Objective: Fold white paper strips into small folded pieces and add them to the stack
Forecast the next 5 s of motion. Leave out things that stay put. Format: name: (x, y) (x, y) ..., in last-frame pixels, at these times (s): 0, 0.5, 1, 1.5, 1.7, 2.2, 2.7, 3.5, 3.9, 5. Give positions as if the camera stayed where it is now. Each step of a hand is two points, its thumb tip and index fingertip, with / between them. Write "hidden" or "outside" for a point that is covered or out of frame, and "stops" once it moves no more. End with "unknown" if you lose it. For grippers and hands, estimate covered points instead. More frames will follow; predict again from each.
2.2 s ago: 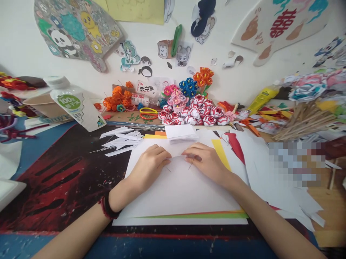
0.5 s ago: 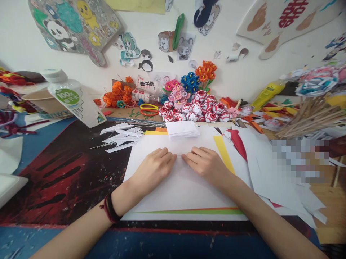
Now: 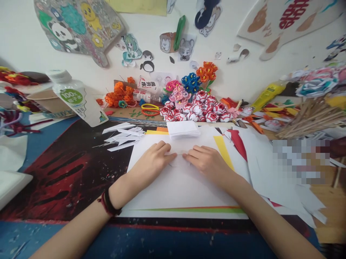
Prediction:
white paper strip with folded corners: (180, 159) (181, 159) (181, 160) (181, 162) (182, 164) (181, 165) (182, 165) (181, 166) (181, 167) (183, 179)
left hand: (169, 157)/(177, 155) (151, 155)/(174, 154) (172, 155)/(169, 154) (173, 154)/(171, 155) (179, 157)/(178, 157) (180, 157)/(179, 160) (180, 158)/(179, 160) (185, 161)/(180, 166) (187, 159)/(184, 164) (189, 162)/(184, 167)
right hand: (191, 157)/(187, 160) (196, 158)/(185, 159) (192, 154)/(185, 151) (187, 156)/(186, 157) (187, 157)/(186, 159) (183, 160)/(180, 158) (186, 160)/(184, 160) (189, 164)/(192, 165) (187, 160)/(193, 166) (189, 170)/(193, 174)

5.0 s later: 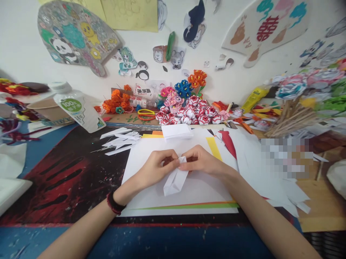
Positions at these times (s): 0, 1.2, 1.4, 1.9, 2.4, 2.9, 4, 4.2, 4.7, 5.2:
white paper strip with folded corners: (176, 178) (176, 180) (176, 180) (176, 180) (180, 174) (184, 156) (176, 157) stops
left hand: (180, 161)/(177, 166) (181, 162)/(178, 163) (180, 162)/(178, 164) (178, 159)/(178, 164) (177, 154)/(176, 160) (174, 149)/(171, 155) (168, 156)/(170, 154) (168, 156)/(168, 156) (171, 160)/(170, 158) (171, 161)/(171, 159)
right hand: (180, 169)/(185, 173) (179, 170)/(187, 174) (179, 170)/(184, 174) (178, 169)/(182, 174) (178, 164)/(188, 167) (182, 151)/(181, 156) (182, 156)/(179, 154) (181, 156)/(181, 156) (184, 154)/(182, 158) (182, 157)/(180, 157)

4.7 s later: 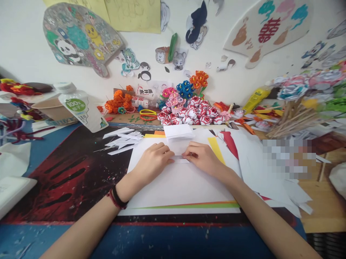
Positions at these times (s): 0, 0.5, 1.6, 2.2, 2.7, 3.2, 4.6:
left hand: (174, 160)/(172, 158) (173, 160)/(173, 159) (173, 162)/(172, 161) (170, 161)/(170, 161) (171, 157)/(172, 156) (179, 158)/(173, 160) (172, 161)/(167, 162)

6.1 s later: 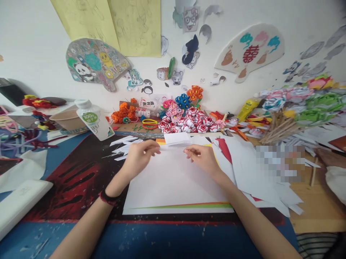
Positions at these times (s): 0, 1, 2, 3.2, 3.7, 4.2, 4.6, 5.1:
creased rectangular white paper strip: (177, 138) (183, 138) (183, 139) (179, 142) (172, 156) (173, 157) (173, 159) (173, 162)
left hand: (156, 147)/(158, 149) (178, 141)/(174, 139) (178, 145)/(176, 143) (172, 152)/(178, 144) (176, 146)/(176, 147) (177, 146)/(175, 150) stops
right hand: (186, 152)/(185, 154) (194, 136)/(190, 136) (193, 137)/(190, 137) (181, 144)/(178, 150) (177, 150)/(178, 159) (181, 147)/(180, 149) (181, 148)/(180, 150) (180, 150)/(179, 153)

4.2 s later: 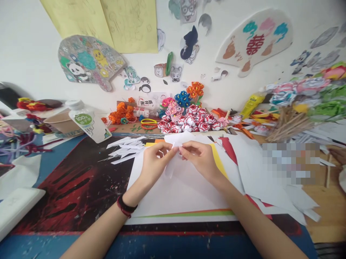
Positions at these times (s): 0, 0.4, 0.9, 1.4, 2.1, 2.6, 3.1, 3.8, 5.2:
creased rectangular white paper strip: (172, 160) (173, 162) (173, 166) (178, 164) (182, 154) (189, 147) (185, 147) (177, 156) (183, 161)
left hand: (177, 148)/(175, 151) (177, 148)/(175, 152) (175, 147)/(174, 154) (176, 150)/(175, 160) (180, 153)/(177, 162) (181, 155)/(177, 168) (184, 156)/(181, 169) (167, 146)/(168, 147) (176, 148)/(173, 149)
right hand: (181, 149)/(180, 151) (181, 150)/(180, 152) (180, 152)/(179, 155) (184, 148)/(183, 152) (190, 142)/(189, 144) (198, 135)/(198, 137) (188, 143)/(179, 139) (176, 156)/(180, 161) (178, 154)/(183, 163)

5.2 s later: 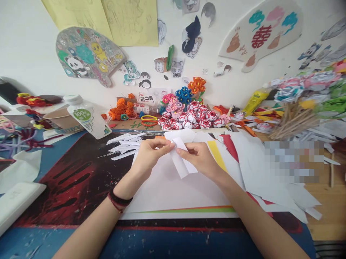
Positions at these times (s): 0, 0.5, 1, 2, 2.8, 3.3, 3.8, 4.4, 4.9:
creased rectangular white paper strip: (183, 158) (183, 159) (184, 160) (185, 158) (186, 159) (184, 135) (184, 135) (177, 138) (178, 136)
left hand: (176, 145)/(173, 145) (177, 148)/(172, 149) (175, 145)/(174, 148) (176, 145)/(175, 151) (173, 146)/(173, 150) (170, 138)/(167, 142) (184, 151)/(182, 154) (176, 144)/(173, 153) (176, 144)/(171, 155)
right hand: (178, 150)/(183, 160) (176, 151)/(183, 159) (177, 153)/(180, 160) (178, 150)/(187, 159) (178, 153)/(186, 161) (182, 144)/(179, 142) (185, 143)/(184, 149) (180, 150)/(178, 155) (180, 150)/(184, 158)

